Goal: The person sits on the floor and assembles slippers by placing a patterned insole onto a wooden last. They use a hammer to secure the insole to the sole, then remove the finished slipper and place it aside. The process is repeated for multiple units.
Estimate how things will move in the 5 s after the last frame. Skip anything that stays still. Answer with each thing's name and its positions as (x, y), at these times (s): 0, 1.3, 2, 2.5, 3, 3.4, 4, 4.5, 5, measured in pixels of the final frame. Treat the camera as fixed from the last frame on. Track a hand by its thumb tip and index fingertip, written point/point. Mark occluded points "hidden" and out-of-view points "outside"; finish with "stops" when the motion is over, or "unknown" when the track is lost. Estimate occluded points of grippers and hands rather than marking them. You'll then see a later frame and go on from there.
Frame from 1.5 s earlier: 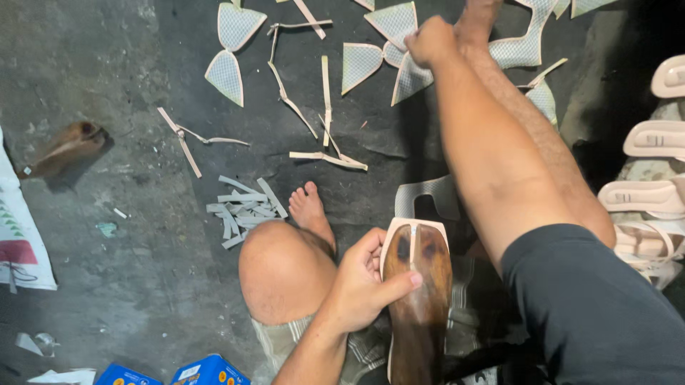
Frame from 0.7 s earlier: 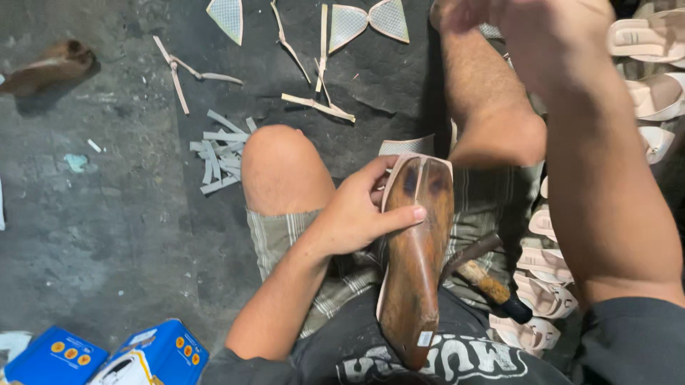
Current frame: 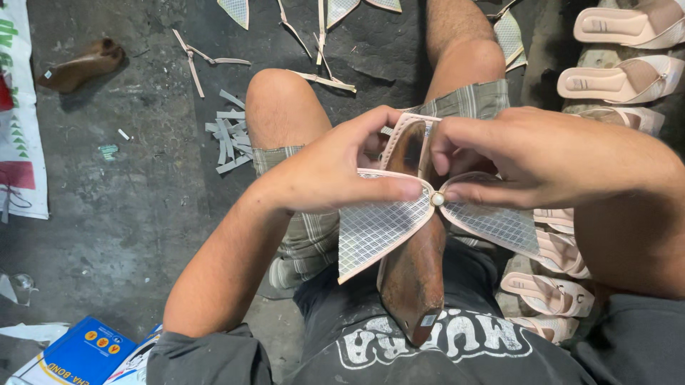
brown wooden shoe last: (413, 246) (417, 248) (427, 254) (418, 255) (412, 259) (403, 266) (402, 257) (377, 248) (363, 256)
pink-edged insole: (395, 144) (432, 137) (437, 135) (429, 142) (422, 154) (405, 165) (402, 153) (355, 145) (336, 161)
white mesh bow upper: (437, 199) (432, 220) (449, 220) (431, 224) (428, 233) (417, 240) (413, 228) (367, 215) (343, 230)
left hand: (408, 173)/(426, 129) (388, 205)/(373, 171) (376, 180)/(388, 177) (372, 198)/(372, 181) (419, 237)/(429, 175) (413, 233)/(422, 179) (405, 222)/(413, 172) (360, 198)/(370, 159) (327, 212)/(342, 169)
right hand: (464, 200)/(445, 175) (490, 194)/(488, 195) (501, 192)/(499, 195) (486, 197)/(487, 199) (477, 206)/(477, 205) (470, 205)/(462, 205) (458, 206)/(444, 195) (446, 223)/(431, 218) (412, 239)/(409, 244)

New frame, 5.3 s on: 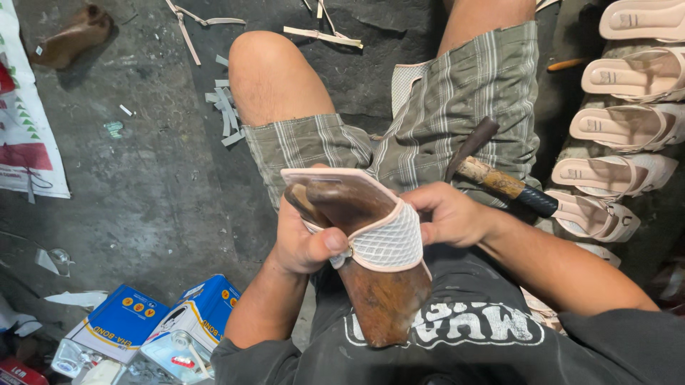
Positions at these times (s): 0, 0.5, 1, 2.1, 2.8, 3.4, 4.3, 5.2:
brown wooden shoe last: (375, 267) (437, 258) (468, 258) hidden hidden hidden hidden hidden
pink-edged insole: (342, 175) (414, 167) (424, 247) (432, 174) (414, 172) (430, 173) (436, 170) (445, 161)
white mesh bow upper: (358, 247) (454, 207) (477, 194) (400, 176) (384, 172) (405, 175) (409, 156) (416, 148)
left hand: (339, 239)/(353, 183) (415, 189)/(390, 123) (421, 230)/(421, 234) (438, 229)/(416, 157) (430, 219)/(422, 177) (403, 153)/(411, 116) (421, 175)/(421, 107) (420, 182)/(410, 109)
right hand: (406, 245)/(383, 218) (490, 105)/(455, 101) (526, 97)/(539, 112) (472, 152)/(448, 135) (443, 157)/(439, 116) (452, 177)/(447, 127) (455, 170)/(448, 128) (454, 179)/(460, 125)

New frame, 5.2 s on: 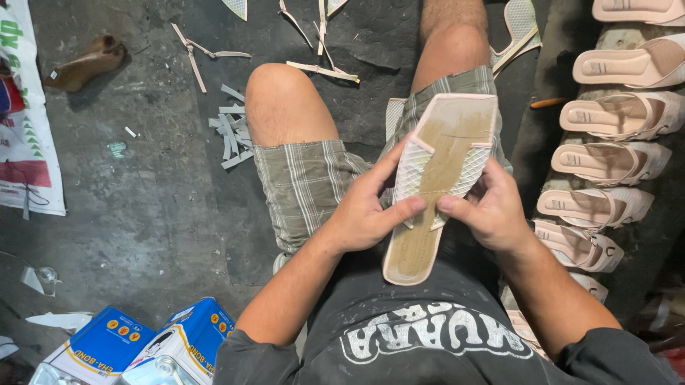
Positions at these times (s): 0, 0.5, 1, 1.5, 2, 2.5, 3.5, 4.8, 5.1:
brown wooden shoe last: hidden (374, 146) hidden hidden hidden hidden hidden (357, 133) (357, 133)
pink-edged insole: (439, 184) (394, 114) (396, 117) (401, 116) (391, 119) (401, 110) (402, 107) (378, 156) (378, 156)
white mesh bow upper: (412, 171) (421, 95) (425, 92) (425, 92) (432, 90) (421, 86) (427, 82) (407, 132) (407, 132)
cobbler's hammer: hidden (447, 211) (509, 132) (553, 136) (443, 131) (524, 150) (539, 185) (482, 227) (482, 227)
left hand: (416, 203)/(406, 135) (338, 116)/(317, 99) (340, 107)/(328, 94) (344, 103)/(333, 93) (349, 105)/(338, 94) (342, 97)/(332, 88) (337, 96)/(326, 89) (247, 131)/(241, 125) (265, 145)/(263, 139)
right hand: (447, 201)/(452, 151) (461, 228)/(464, 196) (516, 149)/(528, 108) (522, 154)/(553, 102) (474, 161)/(481, 114) (514, 171)/(524, 123) (517, 196)/(527, 160) (521, 167)/(524, 157) (554, 143)/(551, 137)

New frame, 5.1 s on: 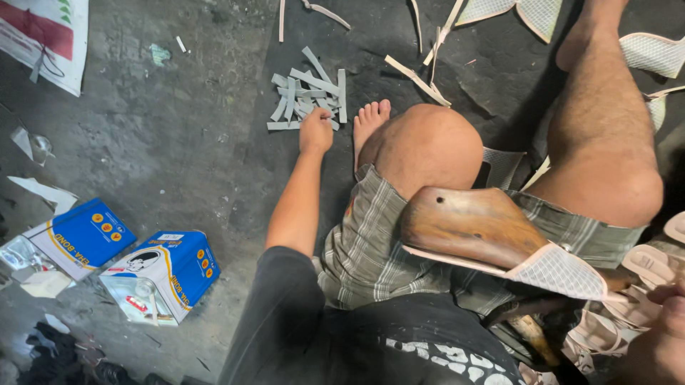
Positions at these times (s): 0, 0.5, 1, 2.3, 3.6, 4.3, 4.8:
brown wooden shoe last: (487, 230) (487, 230) (487, 230) (504, 187) (427, 328) (511, 349) (563, 349)
pink-edged insole: (503, 273) (503, 273) (503, 273) (514, 206) (438, 154) outside hidden
white mesh bow upper: (557, 273) (557, 273) (557, 273) (595, 234) (464, 133) hidden hidden
gray shank strip: (342, 96) (340, 97) (494, 362) (556, 261) hidden hidden hidden
left hand: (329, 116)/(329, 109) (348, 123)/(343, 109) (386, 274)/(397, 275) (483, 219)/(450, 169) (338, 59)/(528, 52) (630, 335)/(652, 288) (650, 337)/(664, 300)
right hand: (658, 297)/(654, 285) outside/(672, 295) (532, 345)/(570, 324) (542, 255)/(549, 219) outside/(469, 358) outside unknown

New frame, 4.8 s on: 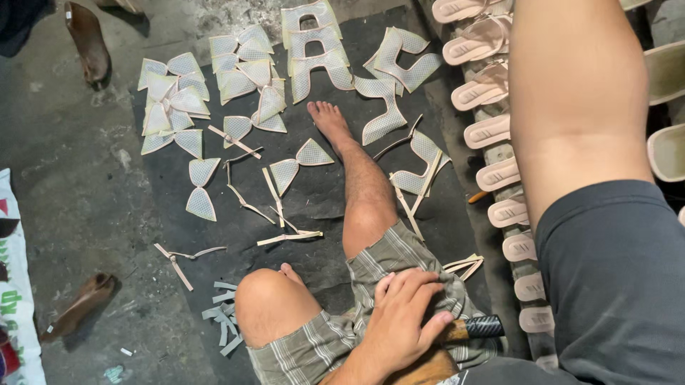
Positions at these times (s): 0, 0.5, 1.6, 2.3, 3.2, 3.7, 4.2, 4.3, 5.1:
brown wooden shoe last: (423, 369) outside outside outside (318, 311) (329, 365) outside outside outside
pink-edged insole: hidden hidden (270, 350) (305, 340) (299, 285) (292, 309) (304, 361) (297, 365) (311, 342)
white mesh bow upper: (298, 163) (298, 163) (298, 163) (298, 163) (313, 201) (300, 275) outside outside outside
left hand: (446, 316)/(436, 286) (428, 319)/(418, 289) outside/(328, 324) (293, 384)/(331, 336) (316, 293)/(308, 279) (315, 319)/(307, 283) outside/(319, 352) outside/(316, 360) outside/(302, 360)

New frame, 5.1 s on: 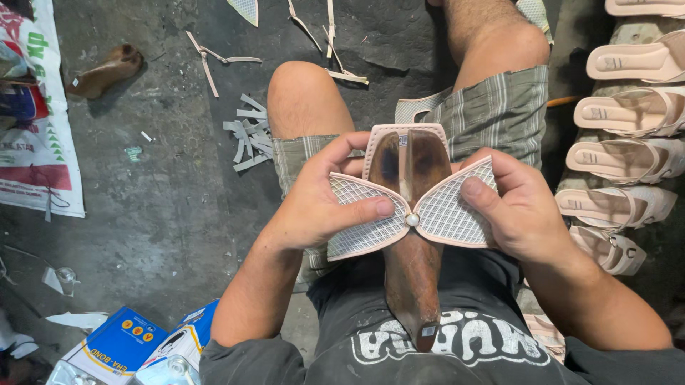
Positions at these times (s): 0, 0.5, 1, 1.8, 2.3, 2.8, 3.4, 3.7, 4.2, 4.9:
brown wooden shoe last: (412, 244) (413, 249) (409, 250) (419, 267) (409, 270) (402, 280) (401, 274) (396, 271) (360, 251) (358, 282)
pink-edged insole: (405, 129) (411, 135) (405, 137) (420, 149) (411, 163) (401, 174) (394, 171) (387, 164) (323, 154) (319, 184)
white mesh bow upper: (412, 219) (414, 225) (406, 225) (415, 242) (405, 252) (405, 258) (402, 250) (394, 243) (350, 222) (339, 254)
left hand: (386, 209)/(388, 143) (379, 217)/(388, 151) (364, 210)/(354, 192) (358, 201)/(367, 194) (364, 235)/(364, 208) (405, 264)/(417, 187) (405, 258)/(415, 193) (399, 245)/(402, 179) (336, 219)/(351, 171) (323, 255)/(344, 198)
right hand: (468, 183)/(457, 184) (470, 189)/(471, 188) (467, 190)/(470, 190) (487, 199)/(493, 202) (470, 208)/(478, 208) (477, 214)/(475, 212) (453, 193)/(448, 190) (438, 225)/(422, 207) (420, 219)/(424, 237) (399, 247)/(377, 249)

